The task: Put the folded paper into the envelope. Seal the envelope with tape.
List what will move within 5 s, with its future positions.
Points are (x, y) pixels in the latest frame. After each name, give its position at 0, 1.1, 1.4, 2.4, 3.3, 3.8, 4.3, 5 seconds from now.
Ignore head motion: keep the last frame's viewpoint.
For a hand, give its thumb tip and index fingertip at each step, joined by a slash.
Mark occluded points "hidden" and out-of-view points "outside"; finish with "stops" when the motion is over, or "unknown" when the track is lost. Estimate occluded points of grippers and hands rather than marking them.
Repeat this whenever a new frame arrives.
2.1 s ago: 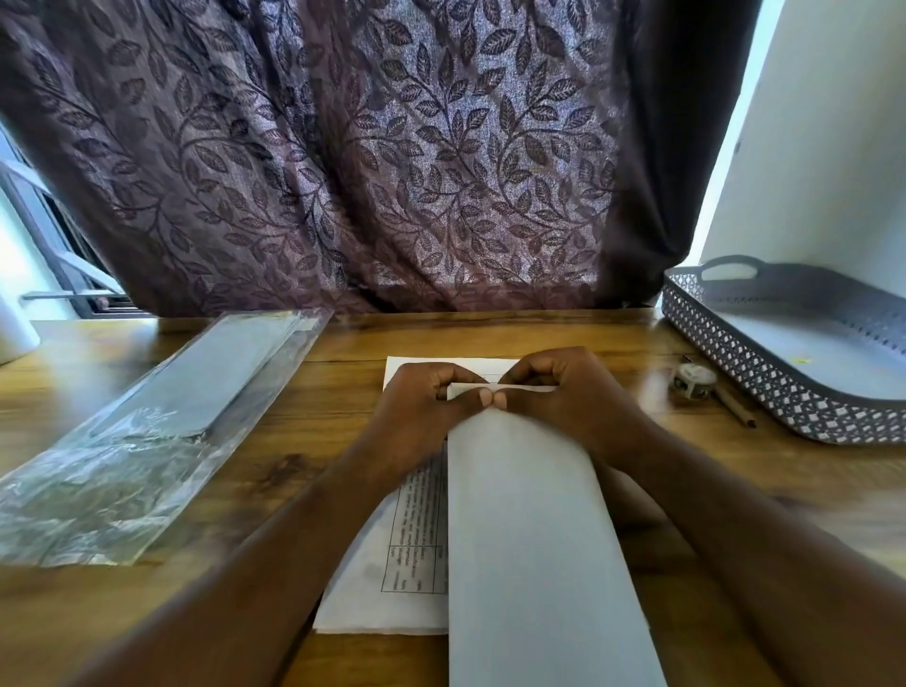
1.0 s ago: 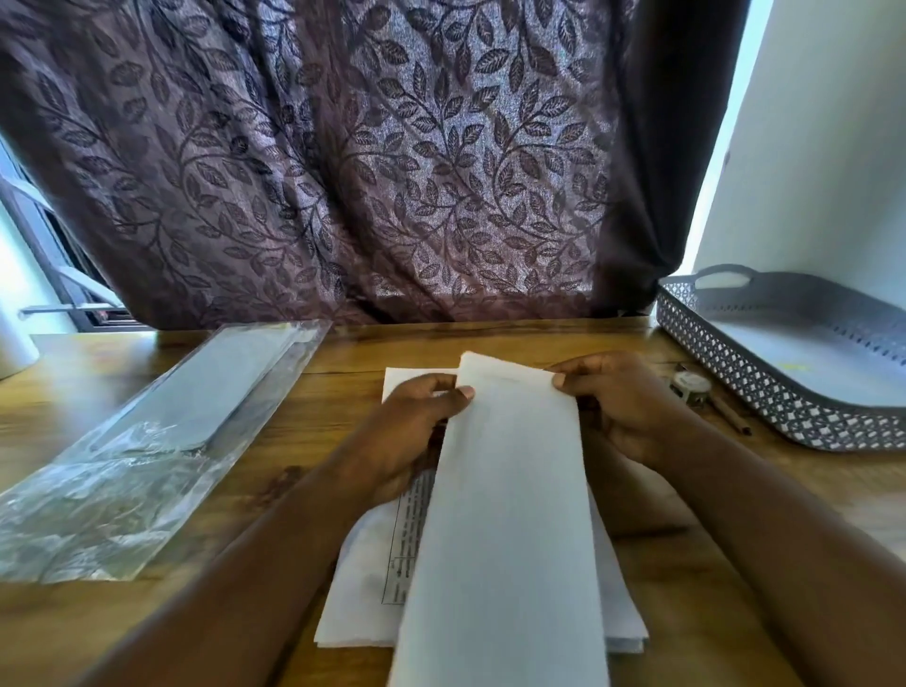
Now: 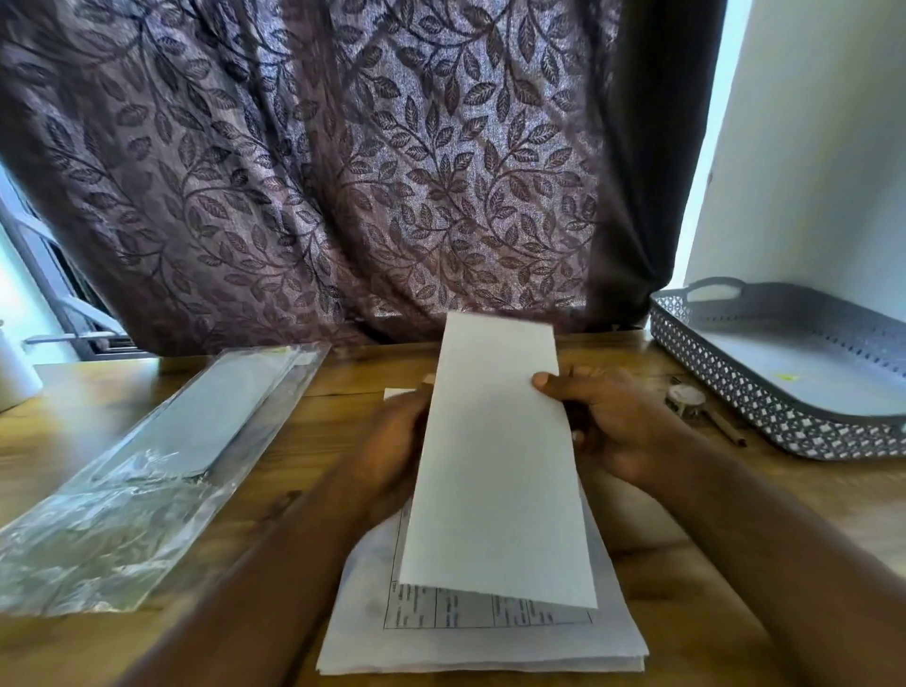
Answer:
white envelope: (498, 450) (489, 523) stops
small patterned tape roll: (685, 402) (682, 407) (678, 405) (514, 404) (553, 395) (652, 396) stops
small piece of patterned tape: hidden hidden hidden hidden (491, 408) (467, 404) (485, 412) (520, 399)
left hand: (431, 389)/(466, 398) (478, 432)/(483, 418) (477, 434)/(485, 417) (488, 413)/(493, 394) (470, 400)/(477, 401) (451, 398)/(462, 405) (469, 400)/(475, 416) (518, 432)/(501, 394)
right hand: (534, 381)/(526, 387) (688, 395)/(697, 383) (683, 404)/(685, 399) (507, 425)/(524, 417) (547, 408)/(566, 403) (648, 396)/(660, 397) (528, 395)/(536, 408) (536, 394)/(539, 412)

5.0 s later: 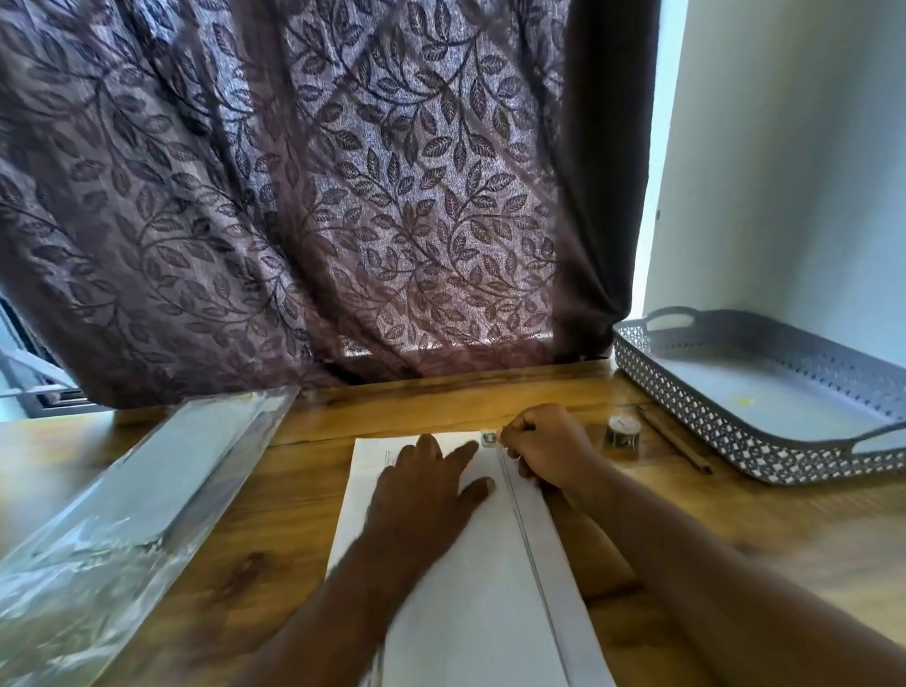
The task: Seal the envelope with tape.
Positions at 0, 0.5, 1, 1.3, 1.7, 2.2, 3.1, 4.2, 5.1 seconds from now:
small piece of patterned tape: (490, 439) (475, 449) stops
left hand: (489, 473)/(472, 433) (478, 464)/(454, 425) (474, 461)/(472, 439) (473, 462)/(468, 433) (475, 460)/(468, 427) (477, 464)/(467, 447) (443, 460)/(442, 428) (447, 477)/(450, 443) (419, 453)/(409, 420)
right hand: (506, 432)/(510, 451) (479, 436)/(493, 445) (477, 440)/(492, 444) (487, 441)/(505, 440) (504, 425)/(513, 444) (480, 434)/(505, 437) (524, 440)/(512, 447) (469, 463)/(483, 456) (468, 487)/(494, 440)

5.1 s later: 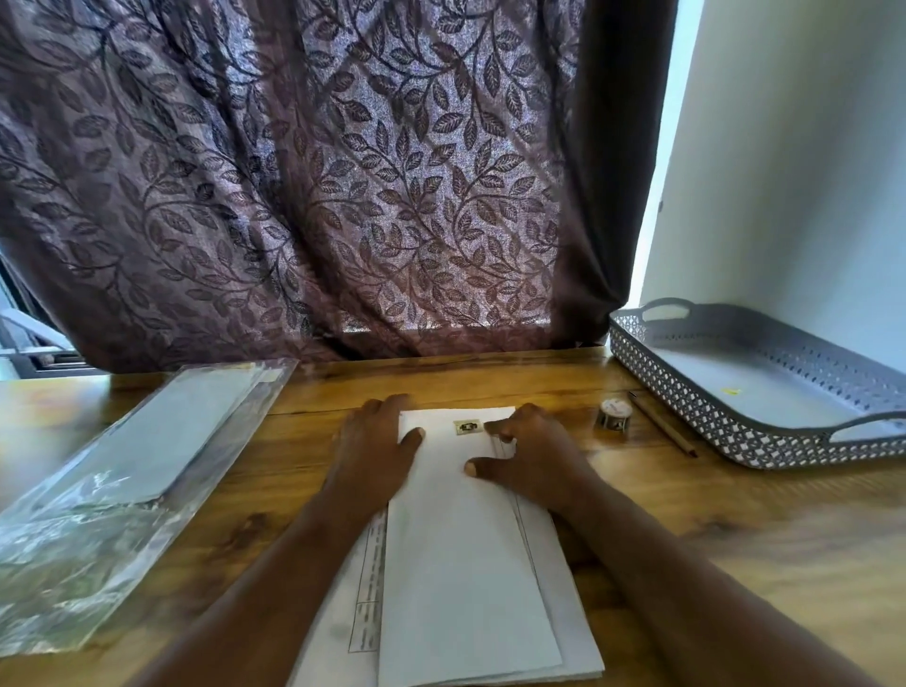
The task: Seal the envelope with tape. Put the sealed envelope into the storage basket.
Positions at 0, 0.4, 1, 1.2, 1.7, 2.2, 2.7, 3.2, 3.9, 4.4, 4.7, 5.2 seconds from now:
white envelope: (460, 531) (461, 521) (459, 483) (461, 474) (546, 437) (776, 347) (740, 355) (725, 380) (718, 382) stops
small piece of patterned tape: (469, 426) (478, 414) (434, 361) (428, 357) (510, 331) (762, 274) (711, 303) (677, 340) hidden hidden hidden hidden
white sheet with printed table: (361, 574) (361, 574) (361, 574) (361, 574) (361, 574) (361, 574) (361, 574) (361, 574) (361, 574) (361, 574) (426, 553) (435, 540)
left hand: (418, 426)/(409, 395) (431, 425)/(429, 409) (391, 401)/(391, 393) (390, 399)/(386, 390) (461, 398)/(479, 390) (699, 448)/(716, 456) (690, 450)/(709, 451) (689, 447)/(695, 433) (670, 412)/(682, 399) (405, 428)/(415, 419) (375, 447)/(349, 430) (373, 454)/(349, 411)
right hand: (464, 460)/(491, 417) (473, 447)/(496, 417) (502, 482)/(498, 478) (529, 484)/(527, 493) (649, 466)/(645, 474) (880, 379)/(881, 384) (813, 347)/(814, 351) (797, 389)/(792, 392) (697, 367)/(671, 368) (544, 444)/(525, 443) (510, 438)/(524, 444) (510, 428)/(521, 428)

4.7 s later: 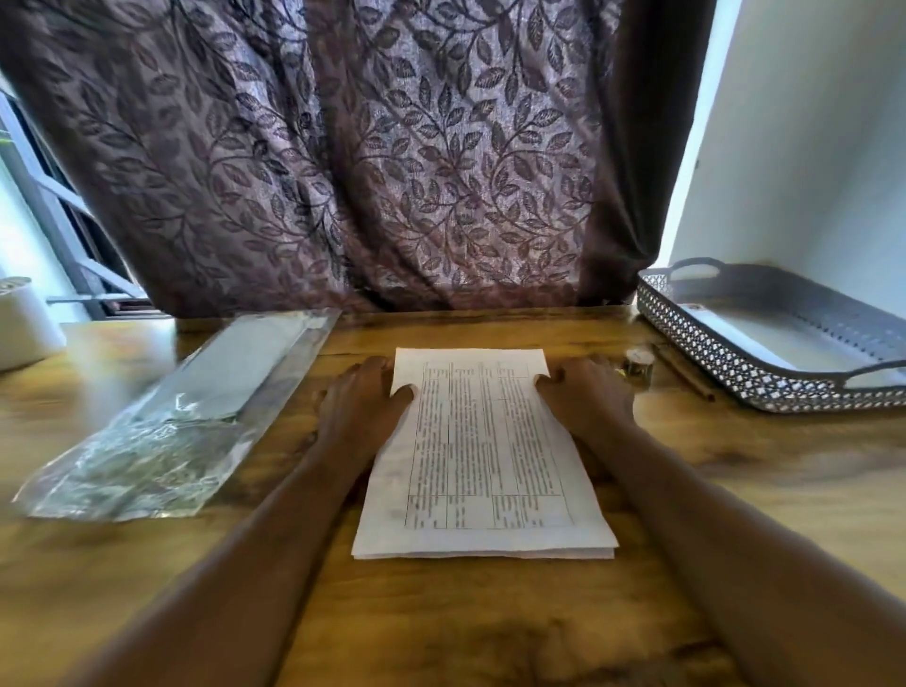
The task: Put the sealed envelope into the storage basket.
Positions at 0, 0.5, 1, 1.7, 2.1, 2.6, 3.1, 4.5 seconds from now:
white sheet with printed table: (476, 439) (481, 448) (501, 429) (487, 442) (493, 453) (479, 459) (456, 446) (481, 430)
left hand: (416, 381)/(392, 367) (414, 388)/(391, 350) (407, 351)/(412, 345) (412, 357)/(416, 345) (440, 360)/(443, 355) (421, 360)/(424, 357) (408, 348)/(412, 337) (391, 331)/(391, 341)
right hand: (539, 378)/(550, 385) (538, 369)/(548, 370) (561, 335)/(550, 336) (543, 352)/(540, 344) (468, 353)/(463, 350) (510, 362)/(513, 371) (523, 350)/(520, 354) (542, 356)/(539, 352)

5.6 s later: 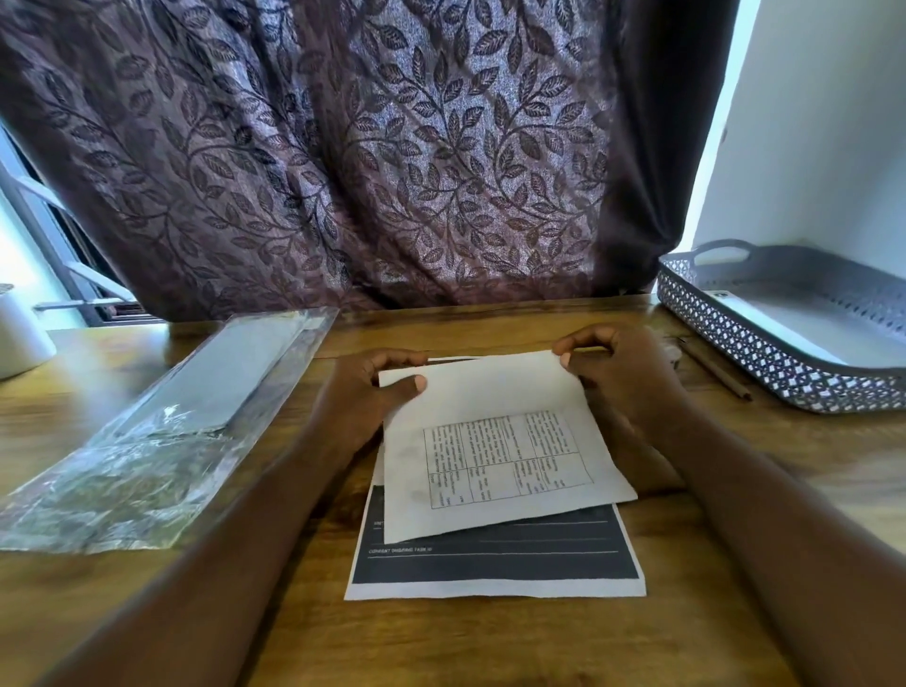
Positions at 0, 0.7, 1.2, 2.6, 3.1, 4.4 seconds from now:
white sheet with printed table: (493, 442) (487, 445) (475, 436) (487, 419) (491, 389) (486, 417)
left hand: (426, 378)/(426, 358) (425, 370)/(431, 367) (411, 362)/(415, 359) (401, 357)/(385, 373) (398, 351)/(409, 350) (428, 374)/(434, 370)
right hand: (564, 356)/(556, 351) (515, 364)/(512, 370) (548, 361)/(538, 359) (556, 349)/(553, 347) (567, 345)/(560, 333) (531, 363)/(526, 358)

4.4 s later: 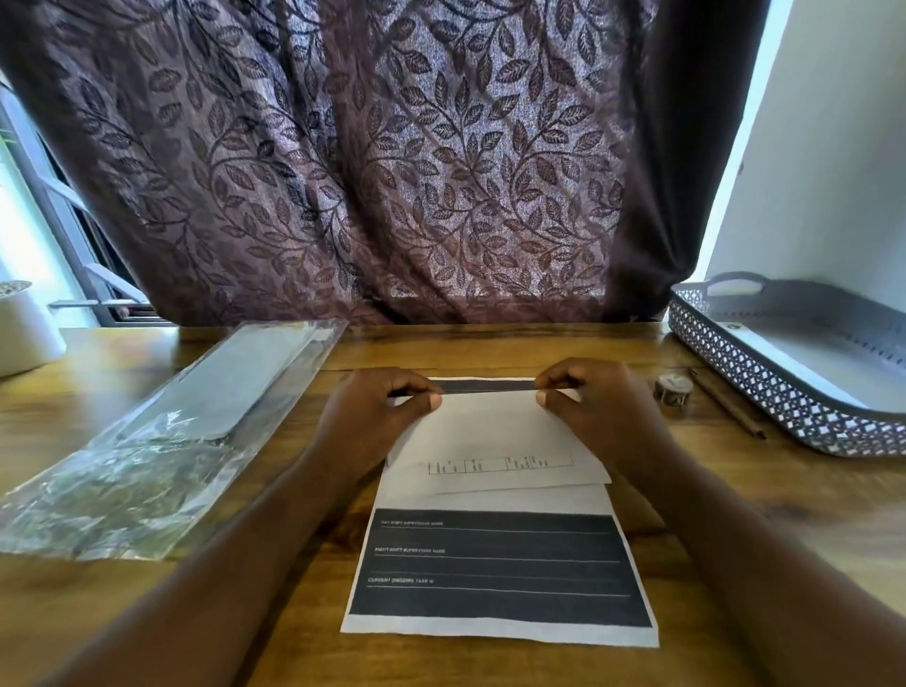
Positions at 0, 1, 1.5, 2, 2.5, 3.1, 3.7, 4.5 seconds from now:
white sheet with printed table: (491, 441) (477, 437) (451, 447) (477, 427) (484, 418) (480, 400) (478, 366) (547, 356)
left hand: (435, 394)/(440, 390) (418, 384)/(422, 386) (467, 395)/(473, 392) (423, 378)/(426, 387) (405, 366)/(404, 375) (409, 376)/(425, 364) (393, 356)/(401, 353) (468, 377)/(464, 344)
right hand: (539, 388)/(535, 383) (559, 393)/(548, 397) (492, 390)/(488, 387) (543, 371)/(537, 373) (567, 366)/(562, 368) (570, 359)/(564, 366) (547, 375)/(547, 351) (479, 383)/(464, 369)

